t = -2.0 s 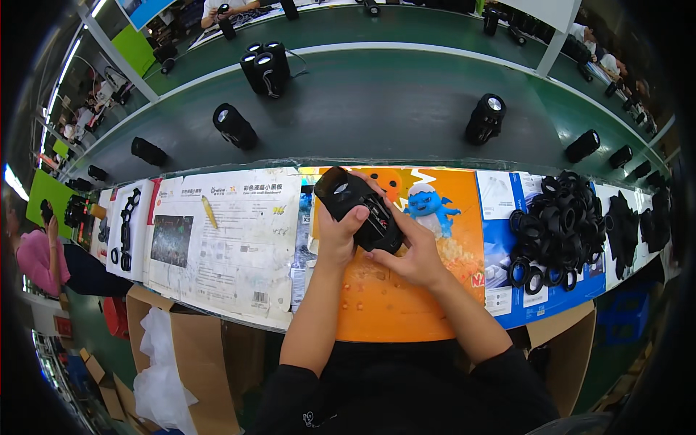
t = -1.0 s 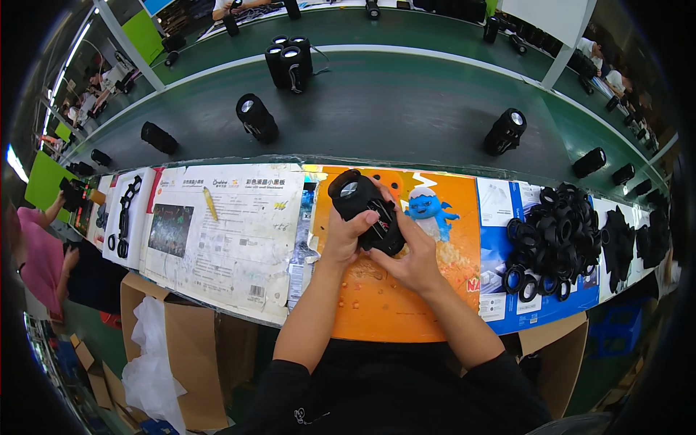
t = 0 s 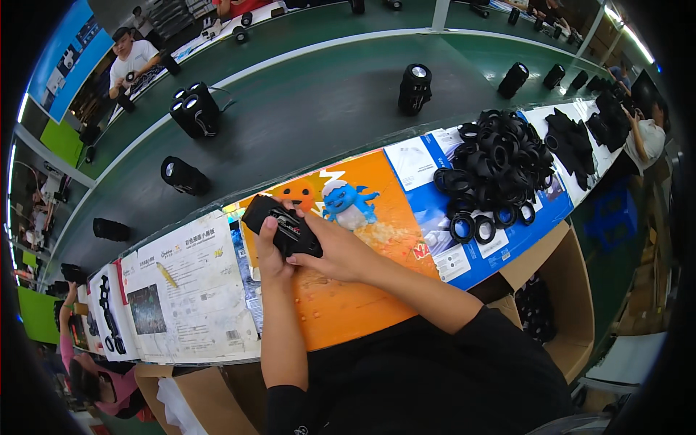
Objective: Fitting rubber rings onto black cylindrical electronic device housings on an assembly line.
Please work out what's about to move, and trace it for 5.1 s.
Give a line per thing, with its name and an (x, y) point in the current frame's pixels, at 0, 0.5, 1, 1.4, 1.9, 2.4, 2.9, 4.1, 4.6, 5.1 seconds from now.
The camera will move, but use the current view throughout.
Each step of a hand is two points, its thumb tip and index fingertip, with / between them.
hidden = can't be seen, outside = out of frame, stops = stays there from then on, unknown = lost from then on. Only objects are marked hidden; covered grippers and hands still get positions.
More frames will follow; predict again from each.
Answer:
black cylindrical speaker housing: (283, 228) (292, 224) (293, 229) (291, 229) (291, 221) (291, 226) (296, 227) (284, 230) (289, 237) (304, 231)
black rubber ring: hidden hidden (364, 164) (347, 180) (329, 186) (329, 186) (329, 186) (342, 185) (339, 193) (287, 208)
left hand: (271, 221)/(277, 201) (293, 217)/(283, 189) (291, 220)/(289, 190) (292, 219)/(292, 192) (283, 211)/(280, 191) (281, 220)/(275, 191) (299, 227)/(286, 195) (271, 216)/(278, 196) (287, 230)/(289, 203) (323, 234)/(304, 202)
right hand: (295, 259)/(302, 218) (461, 122)/(468, 117) (380, 156)/(367, 148) (365, 191)/(363, 180) (311, 247)/(303, 205) (309, 259)/(310, 205) (312, 259)/(309, 202) (356, 194)/(353, 185) (349, 202)/(347, 193) (306, 196)/(304, 197)

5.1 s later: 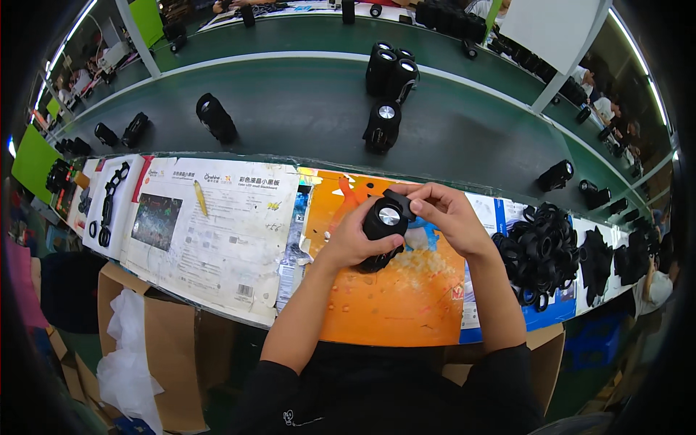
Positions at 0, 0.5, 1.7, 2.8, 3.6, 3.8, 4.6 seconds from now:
black cylindrical speaker housing: (383, 231) (386, 236) (394, 232) (410, 235) (380, 110) (382, 111) (426, 120)
black cylindrical speaker housing: (383, 126) (383, 126) (383, 126) (383, 126) (458, 135) (451, 138) (389, 195)
black rubber ring: (399, 204) (395, 215) (400, 220) hidden (376, 100) (381, 98) (434, 107)
left hand: (403, 242)/(393, 206) (404, 242)/(399, 206) (407, 252)/(402, 207) (429, 259)/(418, 218) (384, 123)/(368, 91) (384, 123)/(374, 92) (352, 190)/(373, 178)
right hand: (412, 203)/(405, 202) (407, 230)/(401, 219) (416, 245)/(396, 227) (387, 213)/(389, 219) (442, 138)/(469, 125) (441, 149)/(465, 131) (377, 241)/(392, 204)

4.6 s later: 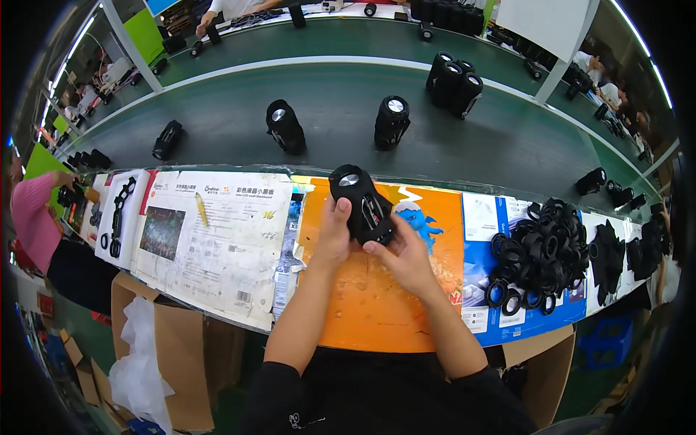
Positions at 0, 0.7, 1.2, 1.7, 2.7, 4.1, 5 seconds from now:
black cylindrical speaker housing: (361, 206) (334, 214) (342, 218) (352, 222) (355, 221) (375, 229) (373, 232)
left hand: (334, 198)/(361, 182) (328, 209)/(337, 175) (350, 219)/(353, 188) (359, 223)/(361, 192) (318, 191)/(366, 195) (389, 229)/(387, 197) (398, 238)/(395, 207)
right hand: (366, 247)/(384, 207) (350, 260)/(370, 216) (353, 260)/(372, 223) (357, 262)/(377, 220) (512, 239)/(516, 236) (397, 193)/(394, 196) (409, 223)/(381, 208)

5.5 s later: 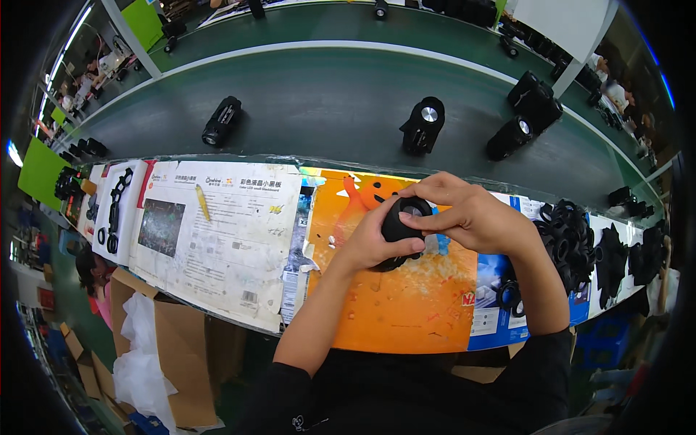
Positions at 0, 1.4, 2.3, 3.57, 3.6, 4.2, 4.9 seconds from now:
black cylindrical speaker housing: (401, 232) (378, 139) (435, 134) stops
black cylindrical speaker housing: (423, 126) (451, 128) (393, 220) (376, 220) (376, 221) (381, 220) (381, 219)
black rubber ring: (410, 214) (336, 144) (414, 103) stops
left hand: (421, 243)/(416, 200) (368, 159)/(346, 122) (389, 205)/(404, 187) (390, 223)/(387, 188) (390, 226)/(388, 189) (394, 213)/(392, 192) (395, 211)/(393, 189)
right hand: (435, 229)/(403, 221) (430, 138)/(470, 116) (394, 228)/(425, 182) (372, 260)/(403, 215) (372, 260)/(402, 215) (481, 235)/(480, 225) (528, 223)/(528, 218)

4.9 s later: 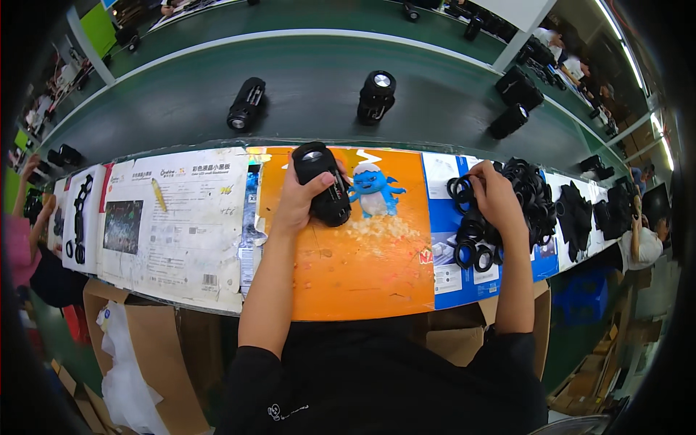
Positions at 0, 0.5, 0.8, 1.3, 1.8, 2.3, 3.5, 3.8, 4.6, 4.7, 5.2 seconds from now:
black cylindrical speaker housing: (322, 184) (322, 182) (316, 185) (326, 187) (322, 181) (327, 184) (326, 189) (327, 185) (354, 181) (353, 181) (337, 204)
black rubber ring: (470, 185) (373, 198) (355, 204) (370, 186) (396, 201) (388, 208) (349, 168) (344, 168) (344, 177) (344, 178) (344, 183)
left hand: (332, 173)/(331, 156) (322, 164)/(332, 151) (320, 166)/(329, 150) (343, 175)/(341, 156) (338, 168)/(330, 151) (341, 175)/(332, 153) (363, 197)/(352, 165) (360, 195)/(349, 162) (380, 207)/(365, 173) (377, 213)/(361, 177) (359, 206)/(354, 168)
right hand: (474, 177)/(474, 173) (388, 215)/(391, 204) (367, 224)/(366, 203) (378, 163)/(372, 158) (406, 185)/(405, 177) (388, 216)/(390, 209) (376, 184)/(358, 168) (375, 182)/(340, 159) (325, 154)/(333, 166) (330, 161)/(335, 174) (369, 158)/(342, 167)

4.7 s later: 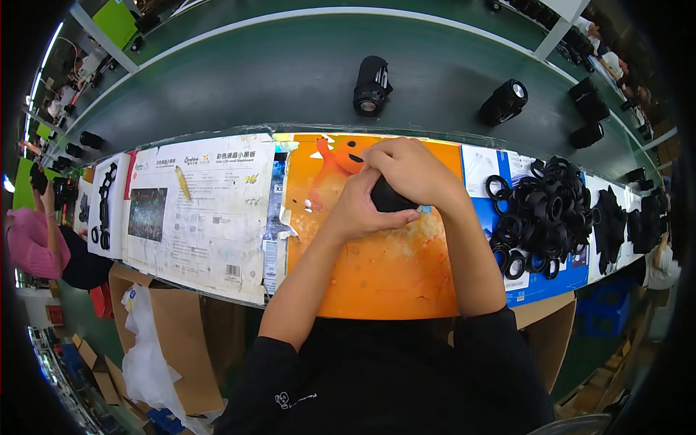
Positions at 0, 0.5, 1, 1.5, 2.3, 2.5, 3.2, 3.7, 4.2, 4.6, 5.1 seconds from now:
black cylindrical speaker housing: (391, 194) (371, 217) (367, 192) (325, 114) (335, 53) stops
black cylindrical speaker housing: (372, 86) (372, 86) (372, 86) (372, 86) (395, 119) (373, 160) (324, 188) (331, 185) (336, 191) (347, 193) (339, 193)
black rubber ring: (380, 183) (380, 187) (370, 153) (295, 140) (333, 33) stops
left hand: (414, 215)/(398, 173) (395, 207)/(392, 163) (389, 195)/(364, 148) (325, 158)/(306, 103) (362, 107)/(344, 76) (389, 157)/(376, 108) (313, 190)/(329, 144) (344, 195)/(345, 148) (353, 203)/(353, 162) (362, 206)/(360, 166) (340, 181)/(339, 157)
right hand: (366, 155)/(371, 168) (408, 153)/(378, 160) (394, 175)/(383, 159) (423, 123)/(425, 110) (399, 165)/(426, 121) (369, 209)/(399, 153) (342, 230)/(362, 182) (345, 229)/(369, 187) (341, 240)/(359, 192) (343, 236)/(362, 193) (448, 183)/(456, 170)

